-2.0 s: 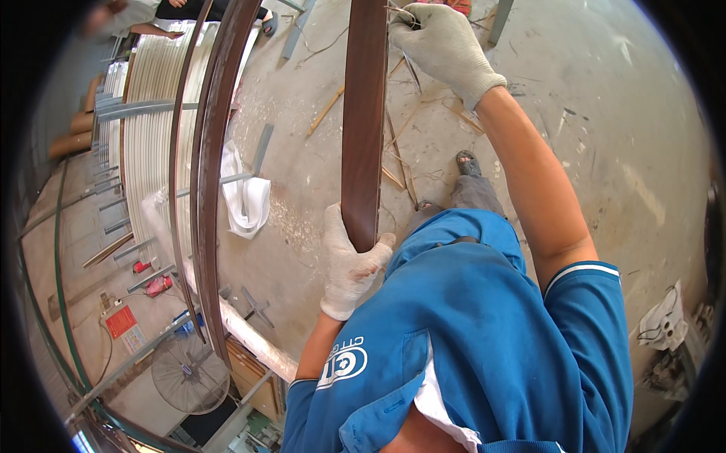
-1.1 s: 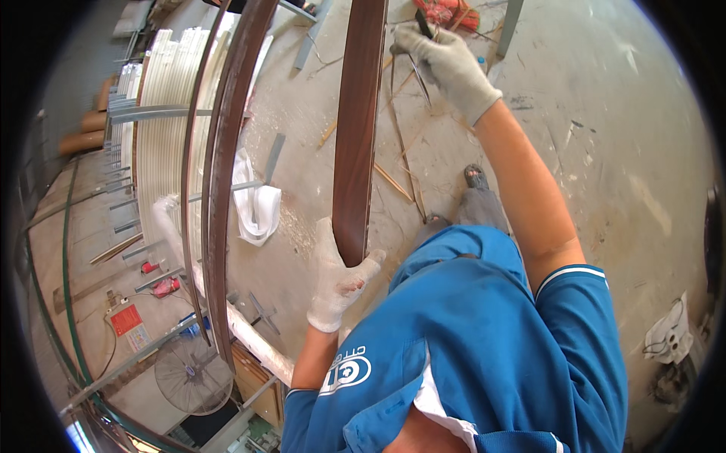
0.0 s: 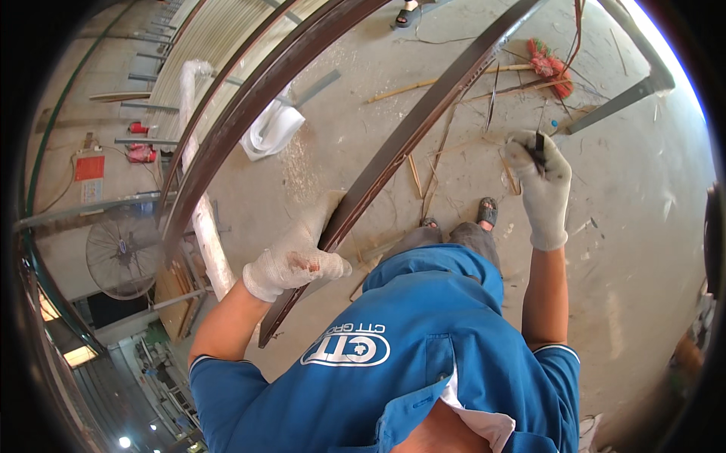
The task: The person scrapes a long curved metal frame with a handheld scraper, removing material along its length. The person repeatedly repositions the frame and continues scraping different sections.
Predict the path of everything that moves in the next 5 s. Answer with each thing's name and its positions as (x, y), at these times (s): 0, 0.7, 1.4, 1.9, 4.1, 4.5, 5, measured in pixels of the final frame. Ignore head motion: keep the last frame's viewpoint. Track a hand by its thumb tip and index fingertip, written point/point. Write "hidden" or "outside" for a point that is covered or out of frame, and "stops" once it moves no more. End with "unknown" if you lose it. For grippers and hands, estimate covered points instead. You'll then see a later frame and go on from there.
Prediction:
long curved brown metal frame: (417, 122) (372, 208) (360, 189) (371, 170) (414, 132) (396, 157) (393, 167)
black handheld scraper blade: (540, 147) (389, 231) (371, 218) (402, 157) (493, 117) (395, 209) (377, 210)
left hand: (347, 272)/(353, 205) (332, 305)/(359, 258) (318, 282)/(348, 238) (318, 265)/(345, 228) (319, 272)/(331, 228) (321, 273)/(345, 236) (333, 272)/(350, 240)
right hand: (512, 149)/(509, 136) (409, 215)/(392, 197) (392, 193)/(376, 181) (394, 154)/(385, 143) (499, 101)/(479, 105) (397, 210)/(399, 226) (382, 215)/(380, 226)

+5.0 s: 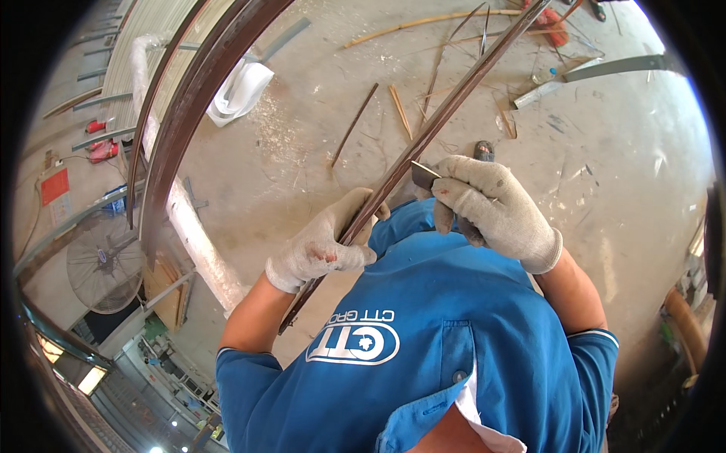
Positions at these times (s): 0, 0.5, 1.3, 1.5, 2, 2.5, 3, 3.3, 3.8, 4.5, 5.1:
long curved brown metal frame: (436, 122) (438, 124) (440, 132) (440, 130) (461, 116) (478, 100) (487, 97) (476, 98) (447, 161) (369, 226) (365, 227)
black handheld scraper blade: (431, 180) (429, 174) (421, 194) (420, 193) (452, 184) hidden hidden hidden (534, 17) hidden hidden
left hand: (373, 259)/(384, 215) (377, 251)/(387, 207) (380, 249)/(390, 206) (381, 248)/(390, 205) (382, 247)/(392, 209) (391, 247)/(398, 214) (400, 244)/(406, 201) (388, 233)/(401, 209) (337, 270)/(350, 279) (335, 256)/(355, 267) (336, 250)/(351, 266)
right hand: (442, 188)/(433, 200) (438, 177)/(430, 194) (431, 198)/(415, 203) (430, 197)/(412, 200) (469, 173)/(452, 167) (481, 133)/(456, 105) (536, 101)/(505, 62) (522, 86)/(490, 51) (558, 53)/(528, 19) (374, 247)/(333, 219) (353, 319)/(335, 304)

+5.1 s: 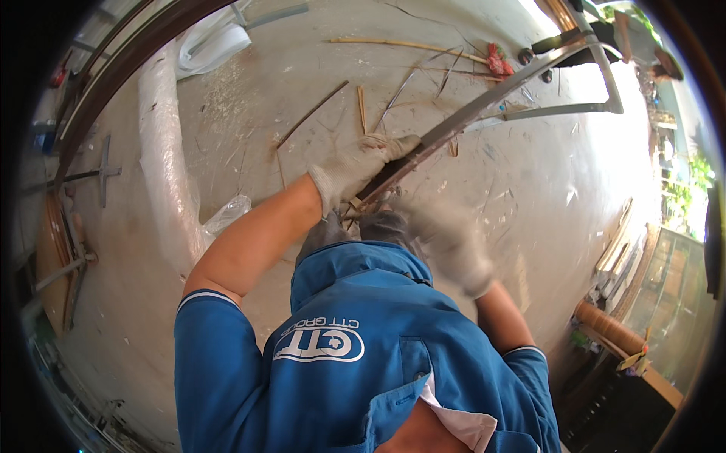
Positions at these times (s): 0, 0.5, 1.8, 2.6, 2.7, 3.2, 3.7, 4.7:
long curved brown metal frame: (476, 108) (490, 107) (486, 117) (481, 117) (482, 116) (490, 120) (492, 115) (466, 105)
black handheld scraper blade: hidden (469, 169) (461, 169) (453, 160) (453, 159) (488, 135) (500, 164) hidden
left hand: (413, 138)/(416, 164) (437, 193)/(418, 179) (441, 207)/(420, 188) (440, 204)/(418, 192) (440, 204)/(418, 189) (441, 211)/(417, 194) (425, 153)/(419, 180) (402, 140)/(408, 147)
right hand: (418, 225)/(403, 201) (477, 172)/(465, 175) (473, 175)/(456, 171) (466, 162)/(450, 161) (467, 163)/(450, 162) (495, 146)/(485, 137) (472, 166)/(476, 133) (406, 267)/(404, 262)

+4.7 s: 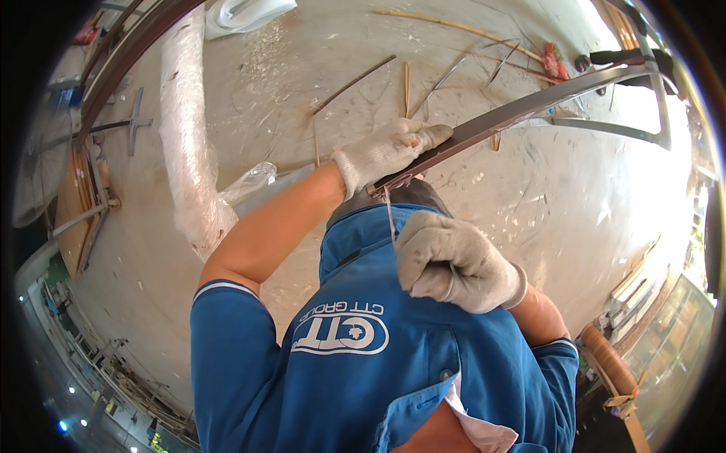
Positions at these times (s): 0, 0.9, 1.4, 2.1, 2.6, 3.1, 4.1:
long curved brown metal frame: (516, 111) (534, 112) (535, 116) (538, 121) (540, 117) (563, 100) (577, 71)
black handheld scraper blade: hidden (505, 160) (505, 160) (619, 125) hidden hidden (596, 90)
left hand: (440, 136)/(446, 143) (465, 192)/(448, 169) (463, 199)/(446, 174) (462, 209)/(449, 179) (454, 209)/(436, 185) (482, 182)/(464, 158) (551, 104)/(540, 85)
right hand: (414, 289)/(413, 283) (501, 166)/(510, 135) (503, 166)/(504, 135) (611, 131)/(618, 115) unknown

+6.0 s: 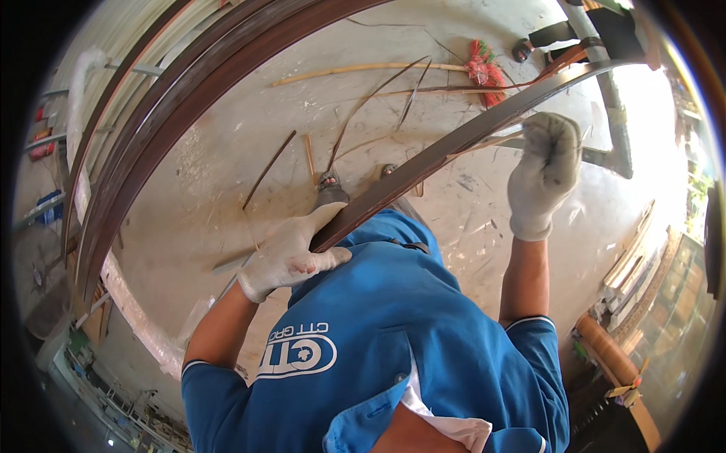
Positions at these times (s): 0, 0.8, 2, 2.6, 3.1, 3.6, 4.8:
long curved brown metal frame: (437, 154) (470, 122) (447, 134) (466, 120) (394, 147) (467, 106) (453, 139)
black handheld scraper blade: hidden hidden (568, 89) hidden hidden (595, 112) (493, 161)
left hand: (349, 259)/(338, 209) (345, 251)/(334, 203) (347, 256)/(332, 208) (319, 282)/(313, 230) (316, 265)/(320, 222) (311, 256)/(311, 215) (332, 274)/(323, 229)

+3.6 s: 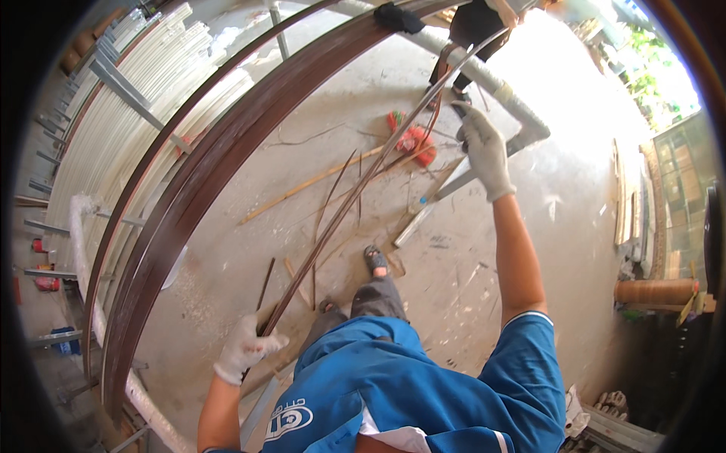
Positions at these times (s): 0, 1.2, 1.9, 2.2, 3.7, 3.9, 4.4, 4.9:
long curved brown metal frame: (363, 181) (365, 213) (371, 206) (369, 210) (370, 205) (370, 200) (361, 192) (357, 189)
black handheld scraper blade: (461, 112) (377, 211) (405, 200) (405, 193) (403, 167) (412, 156) (392, 156) (388, 178)
left hand: (286, 344)/(282, 314) (302, 351)/(292, 322) (330, 323)/(315, 301) (335, 326)/(312, 299) (334, 328)/(313, 296) (332, 328)/(315, 296) (319, 326)/(309, 290) (311, 319)/(303, 284)
right hand: (462, 125)/(454, 108) (385, 217)/(367, 203) (400, 204)/(396, 179) (402, 199)/(395, 172) (403, 172)/(400, 155) (402, 165)/(403, 150) (395, 159)/(382, 149) (395, 161)/(381, 157)

